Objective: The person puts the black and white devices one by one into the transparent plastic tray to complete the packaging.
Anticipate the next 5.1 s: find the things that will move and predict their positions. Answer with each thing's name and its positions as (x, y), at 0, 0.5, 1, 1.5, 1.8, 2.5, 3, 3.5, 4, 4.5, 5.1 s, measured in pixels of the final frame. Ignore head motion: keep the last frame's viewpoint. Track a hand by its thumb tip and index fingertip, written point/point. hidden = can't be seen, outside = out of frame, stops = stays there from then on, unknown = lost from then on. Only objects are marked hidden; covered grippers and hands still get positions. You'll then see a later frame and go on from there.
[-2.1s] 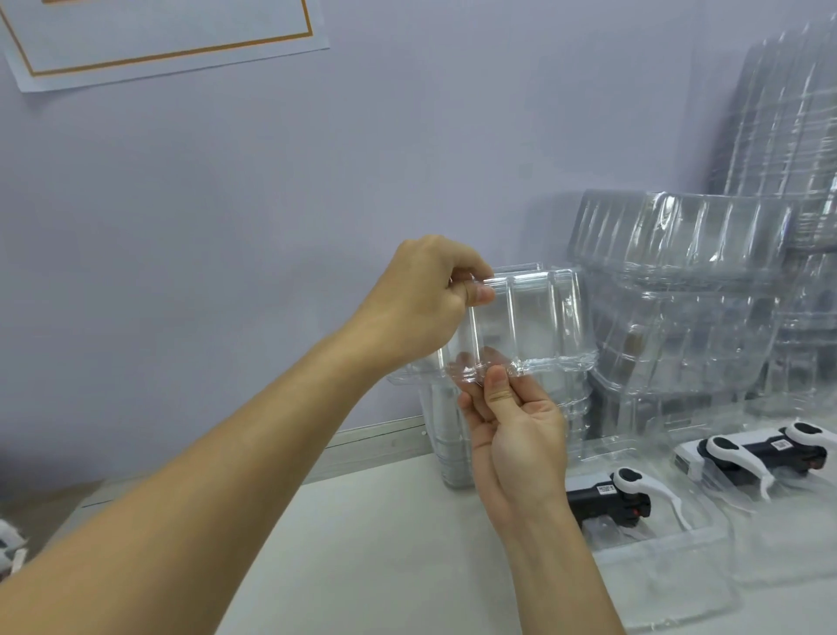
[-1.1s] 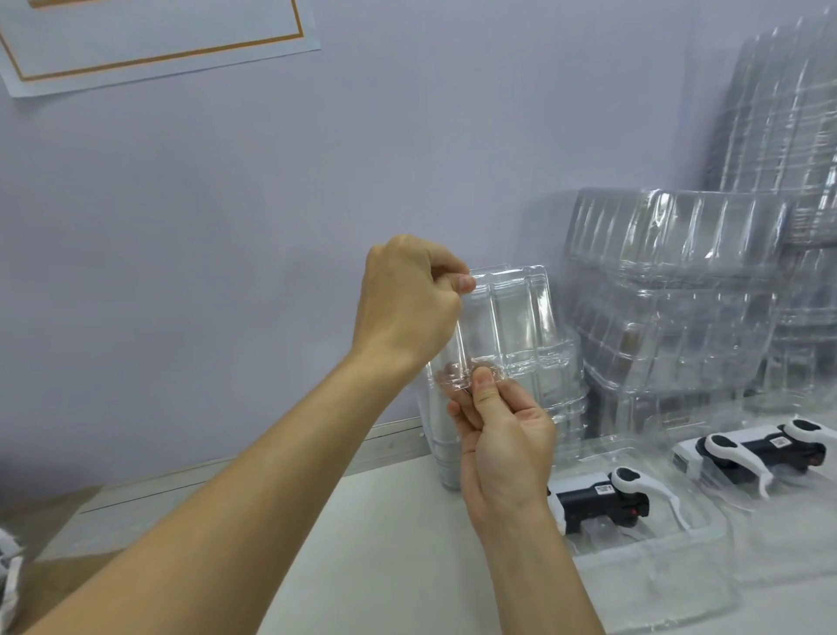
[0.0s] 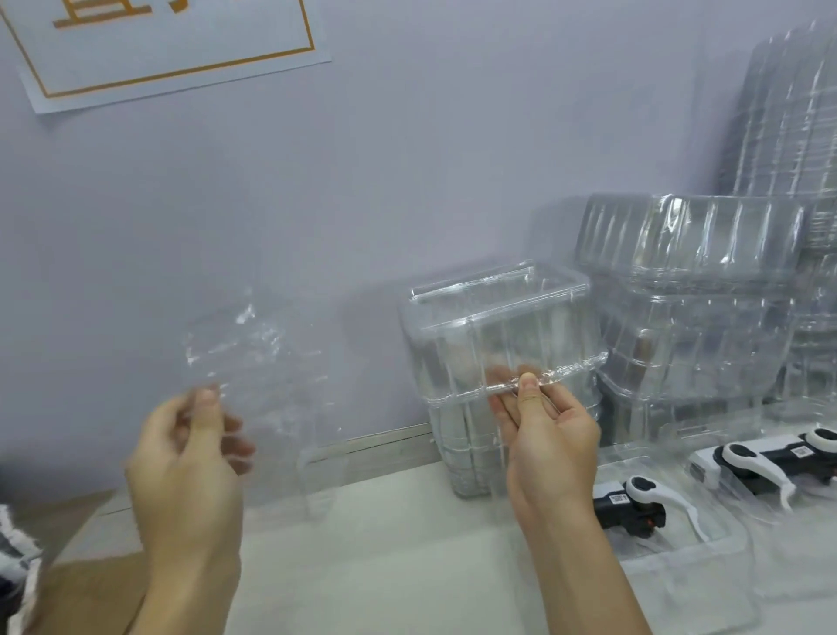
clear plastic tray: (262, 412) (314, 471) (310, 475) (310, 475) (328, 473) (355, 486) (308, 512) (333, 577) (351, 537) (335, 508) (294, 464)
stack of nested clear plastic trays: (504, 334) (501, 317) (487, 315) (476, 317) stops
left hand: (198, 390)/(216, 386) (267, 451)/(282, 449) (278, 443)/(279, 441) (307, 440)/(289, 429) (330, 443)/(308, 434) (259, 489)/(266, 491) (246, 489)/(251, 469) (302, 499)/(316, 472) (195, 455)/(235, 474) (232, 445)/(244, 466) (231, 429)/(268, 440)
right hand: (524, 377)/(511, 368) (531, 349)/(517, 349) (493, 350)/(545, 350) (371, 435)/(357, 444) (354, 464)/(352, 477) (425, 459)/(410, 466) (392, 481)/(374, 482) (371, 478)/(367, 448) (418, 449)/(401, 430) (421, 458)/(413, 436) (337, 430)/(331, 439)

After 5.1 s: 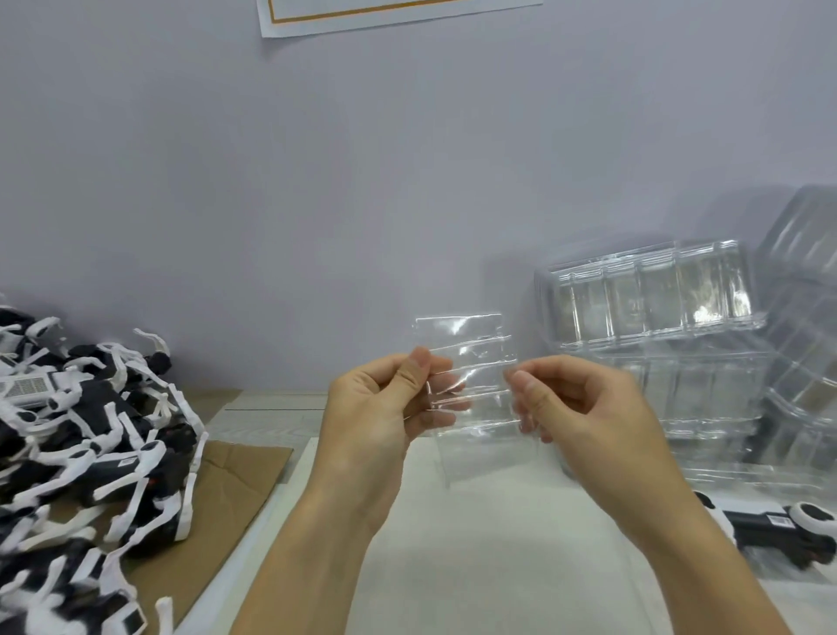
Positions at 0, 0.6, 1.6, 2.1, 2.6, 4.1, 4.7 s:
clear plastic tray: (473, 395) (438, 427) hidden hidden (463, 517) (457, 553) (465, 544)
black and white robot dog toy: hidden hidden outside outside (423, 426) (458, 409) (476, 419)
left hand: (427, 349)/(456, 367) (375, 418)/(397, 418) unknown
right hand: (512, 375)/(507, 381) (455, 371)/(448, 400) (260, 520)/(237, 522) outside/(194, 610) (446, 352)/(457, 359) (478, 434)/(470, 390) (488, 445)/(477, 416)

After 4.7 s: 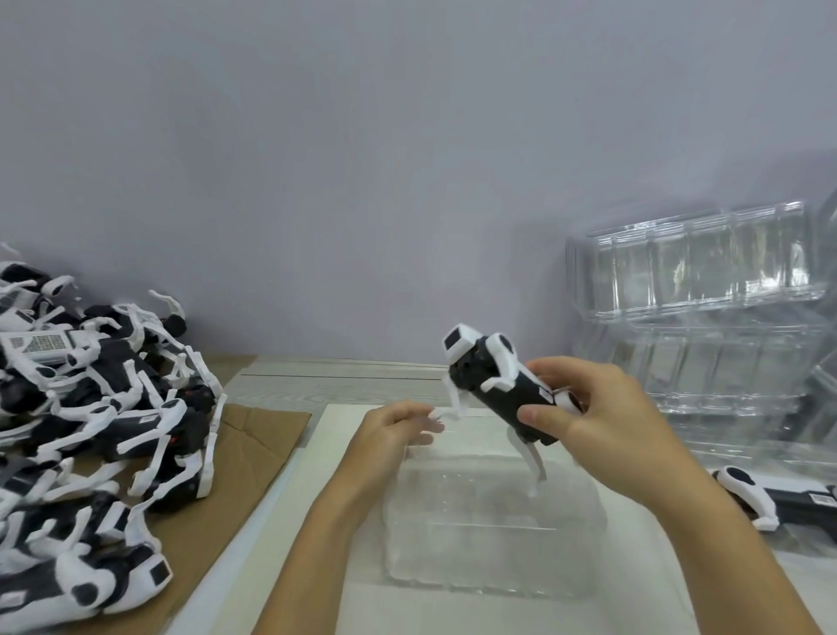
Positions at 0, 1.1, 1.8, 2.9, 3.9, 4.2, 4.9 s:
clear plastic tray: (494, 511) (489, 510) (497, 504) (495, 500) (498, 494) (477, 498) (474, 497)
black and white robot dog toy: (507, 386) (476, 446) (481, 449) (489, 454) (498, 461) stops
left hand: (425, 420)/(442, 416) (410, 421)/(443, 416) (415, 418)/(447, 417) (432, 431)/(449, 415) (437, 407)/(441, 385) (520, 460)/(541, 417) (518, 453)/(523, 431)
right hand: (518, 414)/(508, 383) (498, 453)/(479, 423) (523, 459)/(501, 453) (488, 441)/(466, 409) (558, 412)/(548, 404) (543, 430)/(551, 403) (550, 432)/(561, 430)

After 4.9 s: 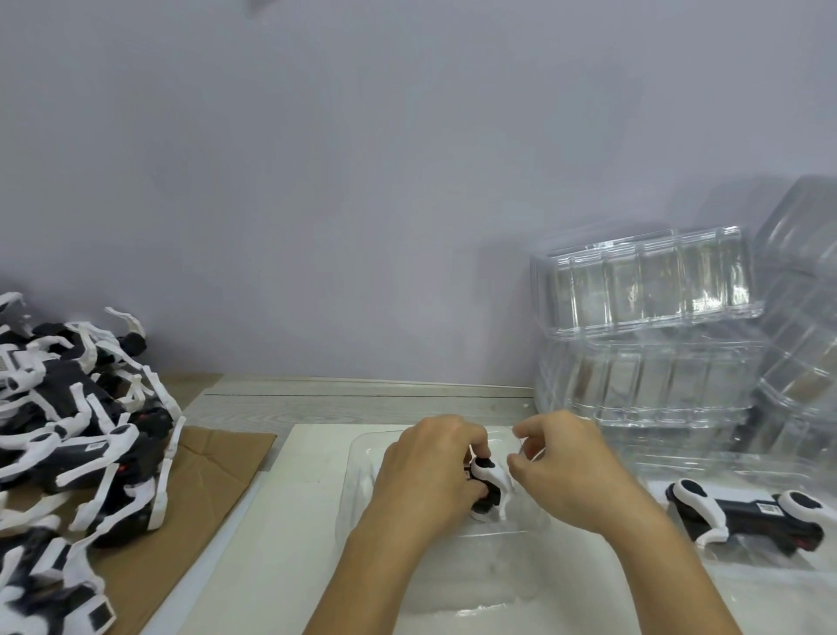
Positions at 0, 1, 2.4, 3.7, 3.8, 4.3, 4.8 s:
clear plastic tray: (442, 517) (442, 509) (455, 505) (452, 488) (454, 489) (464, 474) (460, 397)
black and white robot dog toy: (464, 484) (446, 484) (456, 485) (459, 463) (459, 465) (471, 454) (460, 384)
left hand: (485, 471)/(489, 448) (419, 481)/(420, 424) (430, 457)/(389, 451) (491, 555)/(492, 430) (479, 565)/(486, 441) (489, 531)/(485, 436) (480, 469)/(472, 377)
right hand: (516, 448)/(527, 445) (519, 448)/(520, 448) (514, 438)/(516, 431) (501, 417)/(501, 414) (503, 419)/(501, 420) (530, 392)/(511, 404) (577, 374)/(530, 373)

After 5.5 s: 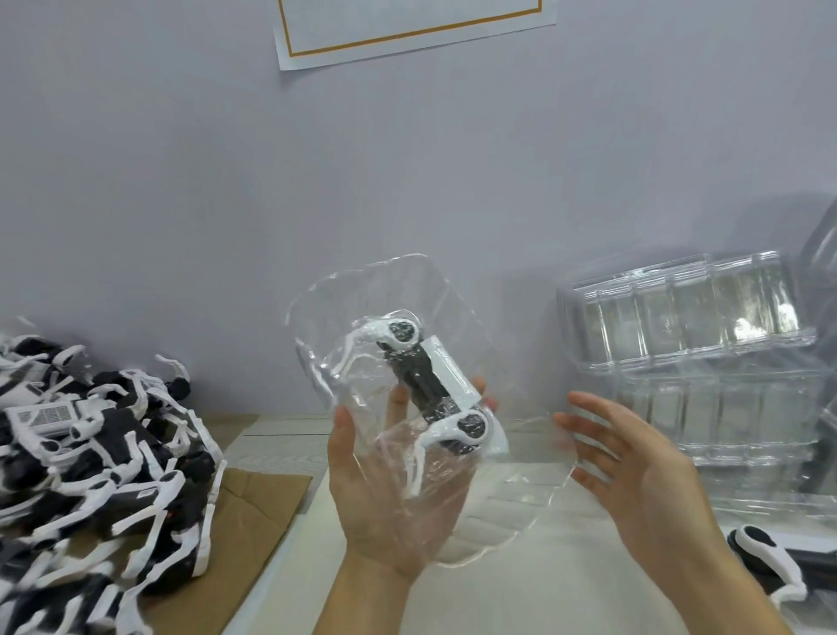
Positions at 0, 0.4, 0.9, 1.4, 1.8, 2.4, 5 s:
clear plastic tray: (450, 433) (422, 428) (419, 432) (436, 426) (468, 463) (738, 571) (738, 571)
black and white robot dog toy: (456, 411) (433, 402) (427, 405) (443, 401) (448, 458) (726, 556) (726, 556)
right hand: (600, 409)/(563, 401) (476, 430)/(480, 370) (485, 463)/(474, 387) (495, 458)/(484, 387) (582, 420)/(553, 363) (525, 413)/(489, 369) (568, 416)/(535, 381)

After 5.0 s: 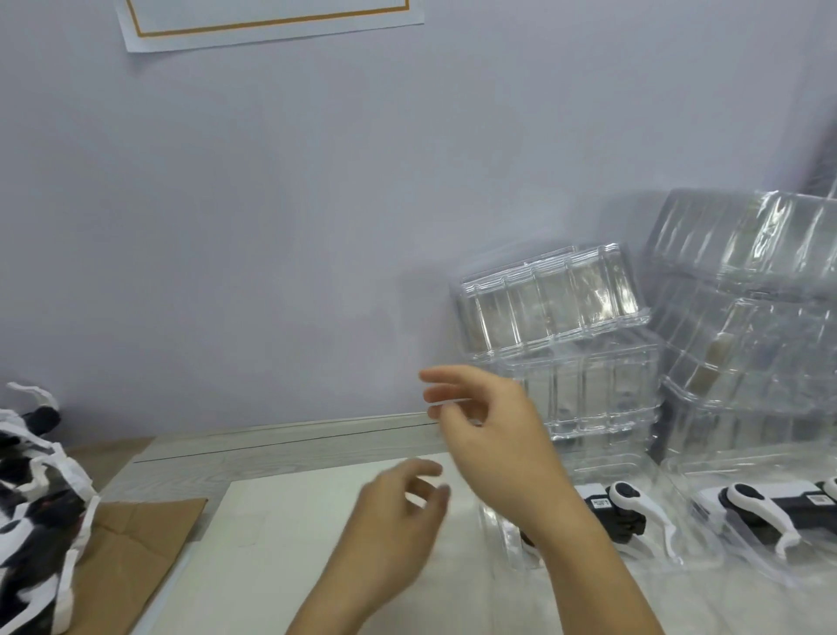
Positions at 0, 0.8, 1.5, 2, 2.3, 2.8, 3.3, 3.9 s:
stack of nested clear plastic trays: (552, 302) (562, 304) (559, 314) (575, 313) (577, 316) (575, 315) (570, 312) (566, 306)
left hand: (445, 485)/(456, 479) (557, 312)/(538, 281) (555, 293)/(537, 291) (592, 329)/(557, 289) (589, 322)/(561, 286) (589, 307)/(559, 284) (575, 295)/(551, 289) (568, 287)/(544, 284)
right hand: (448, 407)/(414, 376) (545, 358)/(566, 333) (547, 354)/(536, 352) (566, 348)/(558, 346) (572, 345)/(558, 346) (567, 351)/(561, 349) stops

